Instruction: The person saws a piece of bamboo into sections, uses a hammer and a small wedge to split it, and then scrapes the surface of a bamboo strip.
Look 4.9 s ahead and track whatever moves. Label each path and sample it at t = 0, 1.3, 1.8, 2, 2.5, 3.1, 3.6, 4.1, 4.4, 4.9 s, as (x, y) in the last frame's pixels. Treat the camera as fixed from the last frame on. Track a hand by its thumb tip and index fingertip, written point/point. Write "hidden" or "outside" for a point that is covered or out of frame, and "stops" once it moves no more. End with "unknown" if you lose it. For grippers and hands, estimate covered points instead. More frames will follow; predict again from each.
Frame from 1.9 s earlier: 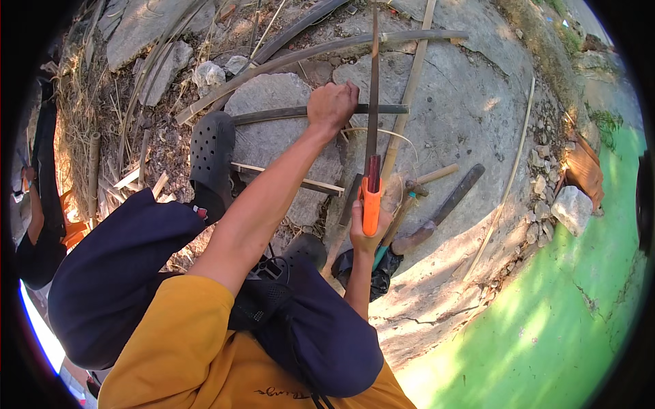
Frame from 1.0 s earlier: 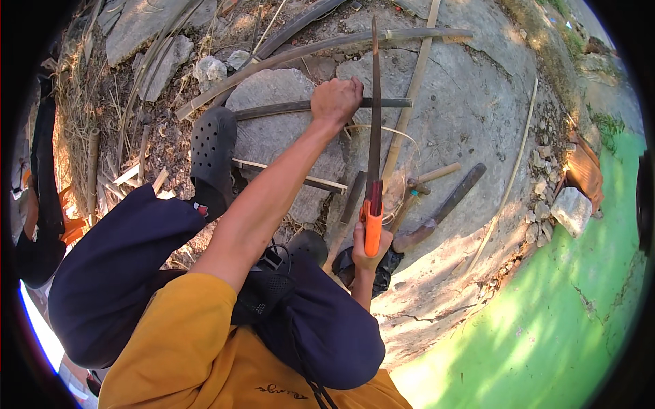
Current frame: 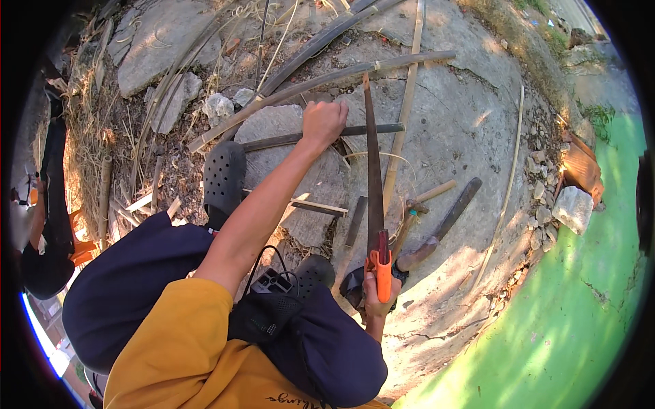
hand saw with orange handle: (375, 194) (458, 218) (418, 191) (420, 190) (407, 193) (382, 182) (382, 188) (382, 202) (388, 214) (386, 175)
bamboo strip, dark outside and pale inside: (315, 135) (311, 138) (303, 138) (310, 145) (319, 160) (319, 167) (318, 167) (316, 162) (318, 159) (317, 157)
left hand: (347, 101)/(335, 117) (339, 137)/(335, 138) (350, 130)/(336, 125) (355, 129)/(335, 125) (360, 149)/(350, 140) (353, 157)/(345, 151) (352, 133)/(342, 150) (352, 132)/(337, 149) (354, 126)/(342, 141) (351, 127)/(339, 146)
right hand: (369, 271)/(369, 270) (398, 321)/(397, 319) (383, 293)/(382, 294) (384, 291)/(381, 290) (378, 287)/(382, 289) (380, 264)/(384, 268) (379, 265)/(382, 269) (378, 278)/(380, 281) (386, 287)/(387, 288) (380, 248)/(382, 249)

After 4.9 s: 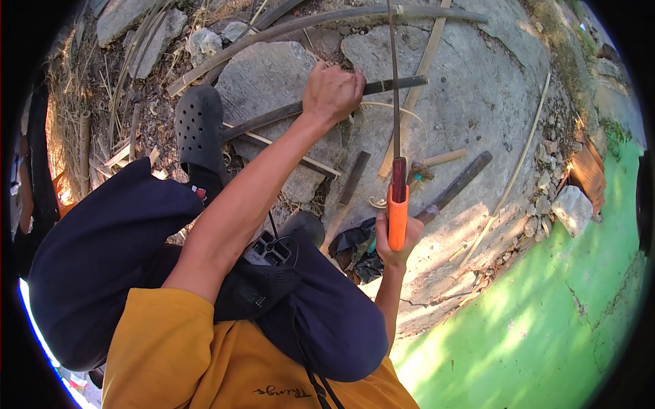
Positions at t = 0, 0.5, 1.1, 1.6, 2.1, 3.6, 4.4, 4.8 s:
hand saw with orange handle: (397, 133) (394, 127) (393, 139) (394, 148) (355, 162) (339, 158) stops
bamboo strip, dark outside and pale inside: (318, 101) (319, 103) (318, 103) (317, 98) (285, 96) (285, 105) (285, 99) (284, 94)
left hand: (363, 72)/(346, 92) (362, 68)/(345, 90) (361, 68)/(343, 89) (362, 65)/(344, 83) (326, 76)/(314, 87) (315, 67)/(305, 73) (301, 42)/(294, 35) (301, 44)/(294, 40)
right hand: (379, 214)/(382, 215) (388, 217)/(390, 218) (384, 224)/(388, 230) (386, 234)/(389, 240) (341, 249)/(350, 249) (320, 241)/(331, 228) (322, 242)/(331, 241) (321, 238)/(328, 244)

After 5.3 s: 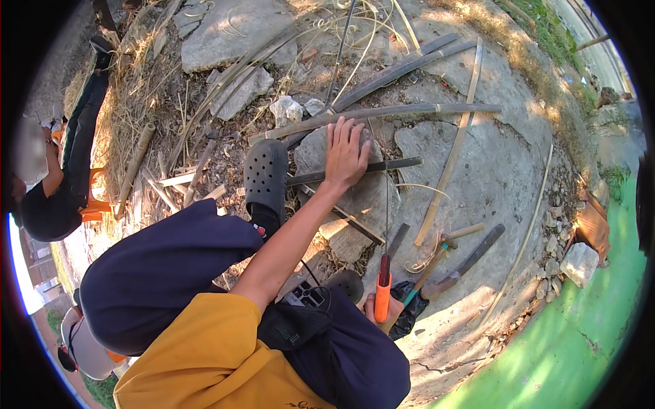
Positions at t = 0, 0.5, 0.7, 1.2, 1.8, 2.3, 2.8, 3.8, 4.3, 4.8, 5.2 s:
hand saw with orange handle: (387, 227) (392, 213) (393, 215) (396, 222) (396, 206) (397, 195) (397, 178) (395, 194) (393, 203) (396, 214) (396, 189)
bamboo strip, dark outside and pale inside: (344, 172) (348, 157) stops
left hand: (366, 137)/(361, 127) (368, 133)/(363, 129) (369, 130)/(363, 130) (373, 124)/(367, 134) (372, 125)/(363, 136) (372, 127)/(365, 138) (373, 129)/(366, 141) (372, 130)/(363, 141) (371, 127)/(364, 140) (376, 134)/(368, 147) (373, 132)/(364, 144)
right hand: (371, 291)/(374, 295) (375, 284)/(378, 288) (371, 289)/(375, 292) (376, 288)/(379, 292) (380, 273)/(382, 278) (381, 258)/(384, 266) (384, 241)/(386, 247) (376, 256)/(380, 264) (375, 268)/(377, 273) (377, 272)/(379, 276) (379, 254)/(382, 257)

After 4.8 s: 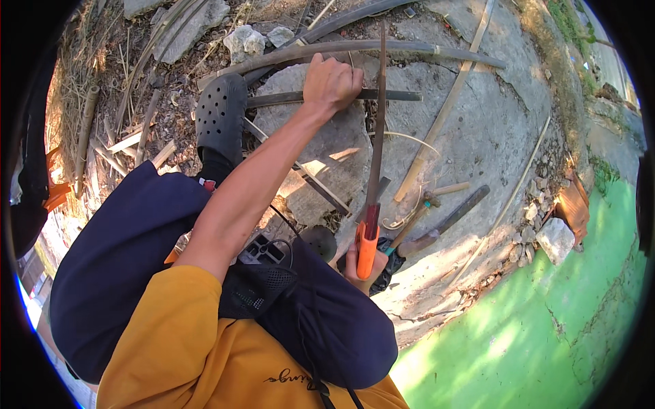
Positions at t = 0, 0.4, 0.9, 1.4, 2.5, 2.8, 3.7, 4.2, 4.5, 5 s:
hand saw with orange handle: (375, 166) (376, 137) (382, 146) (447, 210) (435, 203) stops
bamboo strip, dark outside and pale inside: (325, 95) (324, 95) (318, 96) (329, 73) (430, 290) (375, 189) (262, 167) (302, 149) (318, 161) (310, 158)
left hand: (357, 72)/(345, 85) (353, 69)/(341, 81) (350, 64)/(344, 69) (369, 71)/(361, 65) (434, 301)/(476, 312) (391, 220)/(406, 207) (309, 223)/(300, 178) (340, 170)/(338, 154) (342, 168)/(341, 156) (295, 140)/(301, 123)
right hand: (352, 235)/(354, 239) (354, 215)/(358, 219) (370, 223)/(371, 233) (407, 245)/(409, 245) (466, 345)/(478, 350) (454, 331)/(470, 335) (369, 237)/(374, 242) (381, 197)/(392, 186) (392, 181)/(397, 175) (392, 173)/(395, 169)

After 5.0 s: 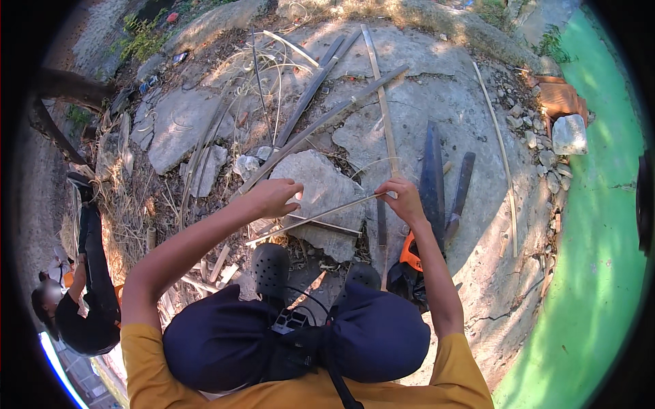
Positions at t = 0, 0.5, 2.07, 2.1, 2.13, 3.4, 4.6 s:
hand saw with orange handle: (432, 192) (432, 192) (378, 215) (378, 216) (378, 216) (384, 225) (380, 218)
bamboo strip, dark outside and pale inside: (319, 215) (329, 200) (329, 207) (330, 207) (330, 208) (329, 203) (326, 196)
left hand: (298, 203)/(297, 192) (348, 171)/(342, 167) (346, 176)/(340, 167) (346, 175)/(340, 166) (347, 175)/(340, 166) (345, 175)/(338, 165) (340, 169)/(333, 159)
right hand: (381, 193)/(379, 189) (374, 183)/(373, 167) (386, 276)/(391, 264) (386, 275)/(390, 264) (386, 274)/(390, 264) (397, 280)/(399, 274) (396, 275)/(397, 269)

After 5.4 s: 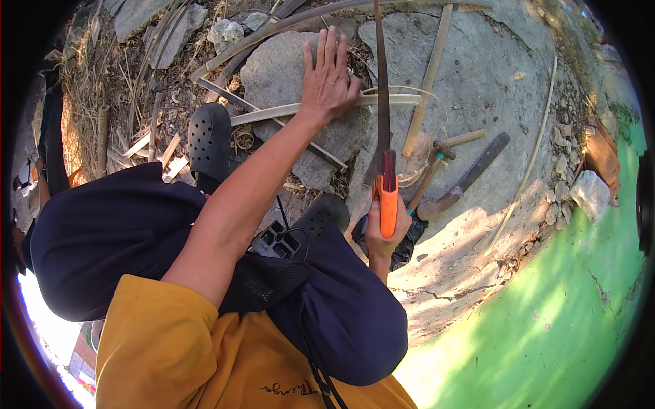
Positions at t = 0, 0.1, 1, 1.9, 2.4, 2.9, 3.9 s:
hand saw with orange handle: (384, 125) (389, 142) (387, 130) (385, 133) (386, 142) (386, 124) (385, 136)
left hand: (355, 71)/(348, 36) (361, 76)/(354, 41) (358, 84)/(352, 48) (357, 81)/(352, 48) (360, 79)/(354, 45) stops
right hand: (374, 201)/(379, 195) (380, 214)/(384, 198) (381, 219)/(391, 204) (381, 217)/(385, 212) (376, 221)/(382, 207) (379, 201)/(384, 184) (379, 214)/(383, 213)

